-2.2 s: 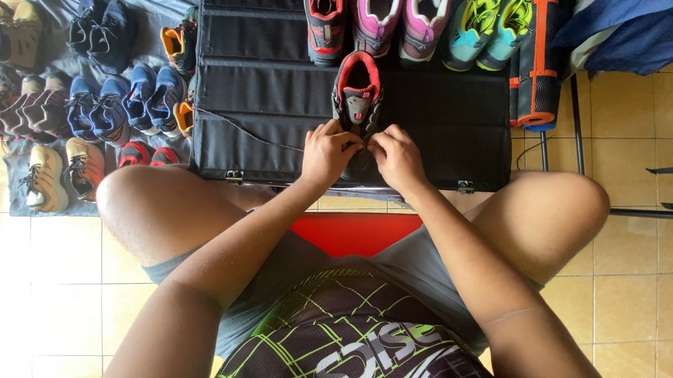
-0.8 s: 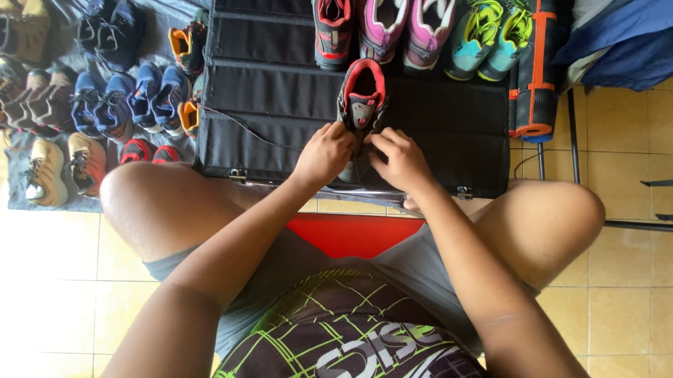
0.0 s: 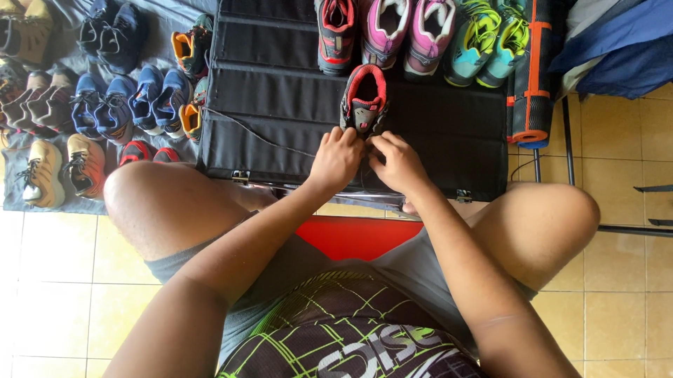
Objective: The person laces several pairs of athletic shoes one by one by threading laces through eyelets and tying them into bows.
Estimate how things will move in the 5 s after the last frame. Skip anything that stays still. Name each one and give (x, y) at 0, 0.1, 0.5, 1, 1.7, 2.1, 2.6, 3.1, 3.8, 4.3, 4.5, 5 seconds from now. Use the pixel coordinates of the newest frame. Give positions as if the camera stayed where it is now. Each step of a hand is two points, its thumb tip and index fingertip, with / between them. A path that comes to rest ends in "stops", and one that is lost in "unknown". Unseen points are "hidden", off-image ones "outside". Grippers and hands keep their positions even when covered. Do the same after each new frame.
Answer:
gray and red athletic shoe: (363, 121) (363, 120) (363, 122) (358, 128) (360, 126) (361, 129) (360, 128) (360, 126) (348, 104) stops
dark speckled shoelace: (365, 147) (365, 147) (357, 148) (336, 150) (359, 152) (339, 141) (342, 154) (353, 152) (345, 139) (345, 143) (344, 141) (351, 150)
left hand: (361, 152)/(356, 153) (359, 154)/(356, 151) (340, 141)/(340, 133) (279, 112)/(276, 109) (357, 150)/(354, 151) (235, 97)/(229, 86) (345, 157)/(333, 143) (351, 155)/(344, 152) (327, 118)/(326, 127) (245, 62)/(243, 85) (216, 50)/(221, 58) (236, 50)/(243, 54)
right hand: (370, 157)/(367, 147) (371, 158)/(373, 148) (372, 158)/(373, 146) (387, 156)/(370, 145) (387, 150)/(369, 143) (395, 151)/(373, 145) (379, 154)/(373, 145) (375, 150)/(371, 142) (355, 154)/(358, 154) (412, 144)/(417, 149) (414, 151)/(419, 157) (417, 142)/(426, 152)

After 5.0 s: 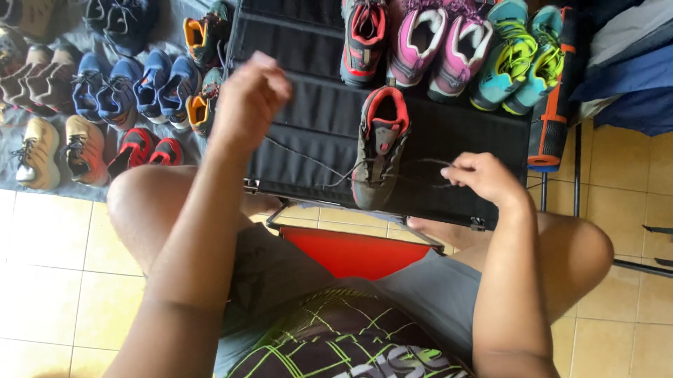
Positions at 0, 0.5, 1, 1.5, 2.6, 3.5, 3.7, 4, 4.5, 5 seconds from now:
gray and red athletic shoe: (380, 147) (380, 147) (380, 147) (380, 147) (380, 147) (394, 135) (387, 141) (387, 138) (382, 135) (381, 141)
dark speckled shoelace: (373, 171) (380, 161) (382, 160) (372, 163) (369, 161) (374, 156) (377, 162) (372, 155) (361, 154) (380, 149)
left hand: (266, 65)/(274, 69) (363, 158)/(357, 153) (301, 82)/(306, 73) (273, 60)/(277, 45) (363, 161)/(361, 162) (374, 176)/(374, 141) (372, 174)/(370, 144) (367, 176)/(367, 140) (366, 186)/(365, 139) (367, 187)/(360, 143)
right hand: (444, 171)/(453, 183) (447, 145)/(445, 158) (441, 195)/(442, 199) (378, 178)/(376, 184) (380, 165)/(374, 160) (378, 154)/(377, 156) (403, 139)/(401, 139) (383, 154)/(383, 154) (369, 153)/(371, 158) (430, 130)/(427, 134)

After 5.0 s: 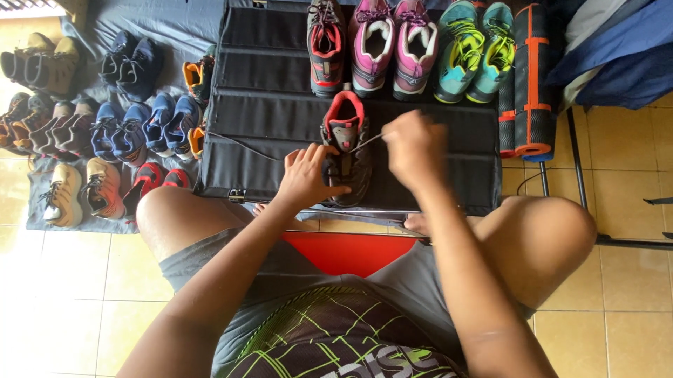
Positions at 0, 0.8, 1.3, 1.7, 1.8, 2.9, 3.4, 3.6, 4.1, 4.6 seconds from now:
gray and red athletic shoe: (346, 147) (350, 144) (351, 145) (353, 144) stops
dark speckled shoelace: (349, 155) (352, 161) (363, 156) (362, 154) (362, 155) (368, 162) (373, 168) (376, 184) (372, 194) (364, 160)
left hand: (346, 194)/(335, 154) (352, 196)/(336, 146) (355, 198)/(337, 148) (355, 196)/(339, 147) (354, 196)/(340, 147) (362, 170)/(356, 166) (381, 178)/(379, 176) (370, 194)/(368, 193) (367, 206)/(367, 203) (355, 160)/(359, 155)
right hand: (392, 133)/(389, 137) (372, 154)/(372, 142) (495, 126)/(487, 126) (509, 108)/(498, 105) (508, 113)/(497, 111) (549, 113)/(546, 111) (391, 135)/(385, 141) (490, 108)/(487, 115) (579, 112)/(564, 114) (389, 154)/(383, 154)

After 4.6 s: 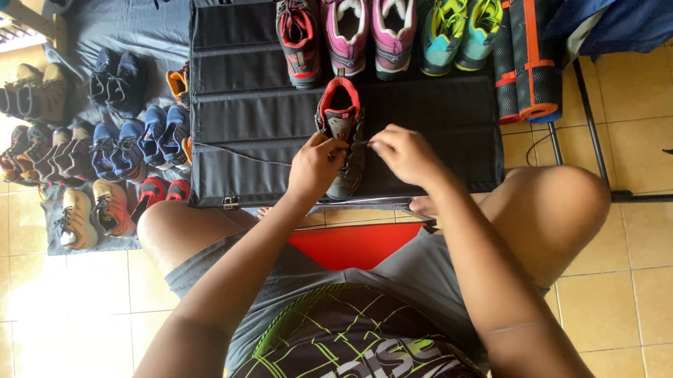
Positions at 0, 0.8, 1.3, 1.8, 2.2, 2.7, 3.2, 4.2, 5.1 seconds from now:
dark speckled shoelace: (351, 152) (355, 152) (354, 153) (352, 154) (346, 154) (340, 159) (331, 156) (346, 160) (338, 161)
left hand: (342, 154)/(346, 148) (349, 153)/(349, 146) (349, 153)/(348, 146) (351, 157)/(350, 149) (348, 153)/(345, 150) (328, 153)/(335, 143) (206, 117)/(208, 117) (334, 158)/(326, 157) (306, 134)/(308, 139)
right hand: (375, 144)/(370, 144) (367, 149)/(363, 148) (365, 148)/(364, 152) (363, 152)/(362, 156) (354, 156)/(351, 141) (350, 161)/(354, 146) (367, 159)/(362, 146) (368, 147)/(364, 141) (349, 162)/(346, 150)

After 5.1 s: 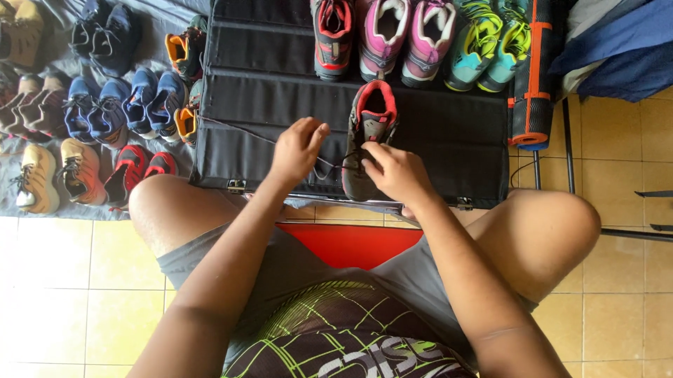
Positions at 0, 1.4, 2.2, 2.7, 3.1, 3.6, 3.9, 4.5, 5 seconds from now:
dark speckled shoelace: (352, 160) (365, 157) (362, 153) (348, 145) (349, 147) (348, 147) (349, 146) (366, 137) (376, 139)
left hand: (323, 127)/(323, 133) (350, 153)/(347, 148) (327, 126)/(328, 127) (343, 138)/(342, 134) (343, 138)/(342, 133) (348, 138)/(344, 133) (350, 137)/(345, 130) (354, 149)/(353, 114) (367, 157)/(352, 113)
right hand: (363, 162)/(362, 149) (408, 138)/(405, 137) (392, 140)/(386, 137) (362, 141)/(358, 137) (354, 143)/(351, 140) (355, 141)/(351, 137) (355, 139)/(351, 134) (415, 119)/(412, 119) (547, 103)/(541, 98)

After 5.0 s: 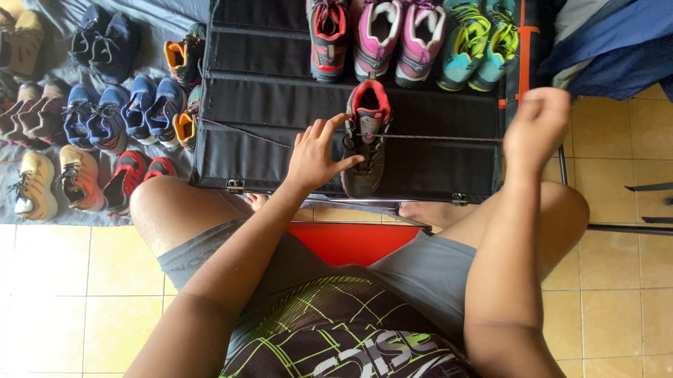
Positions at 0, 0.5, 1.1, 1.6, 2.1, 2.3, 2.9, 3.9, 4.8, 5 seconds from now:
dark speckled shoelace: (370, 141) (358, 149) (365, 143) (363, 147) (366, 154) (362, 146) stops
left hand: (362, 159)/(346, 116) (364, 174)/(349, 110) (366, 176)/(350, 111) (351, 140)/(365, 130) (383, 134)/(384, 131) (355, 120)/(360, 116) (354, 135)/(351, 131) (357, 138)/(352, 136) (363, 135)/(356, 134) (364, 136)/(356, 135)
right hand: (536, 102)/(530, 98) (373, 139)/(379, 141) (399, 127)/(399, 135) (402, 125)/(388, 112) (374, 124)/(371, 111) (384, 122)/(382, 116) (369, 142)/(370, 138) (369, 140)/(367, 136) stops

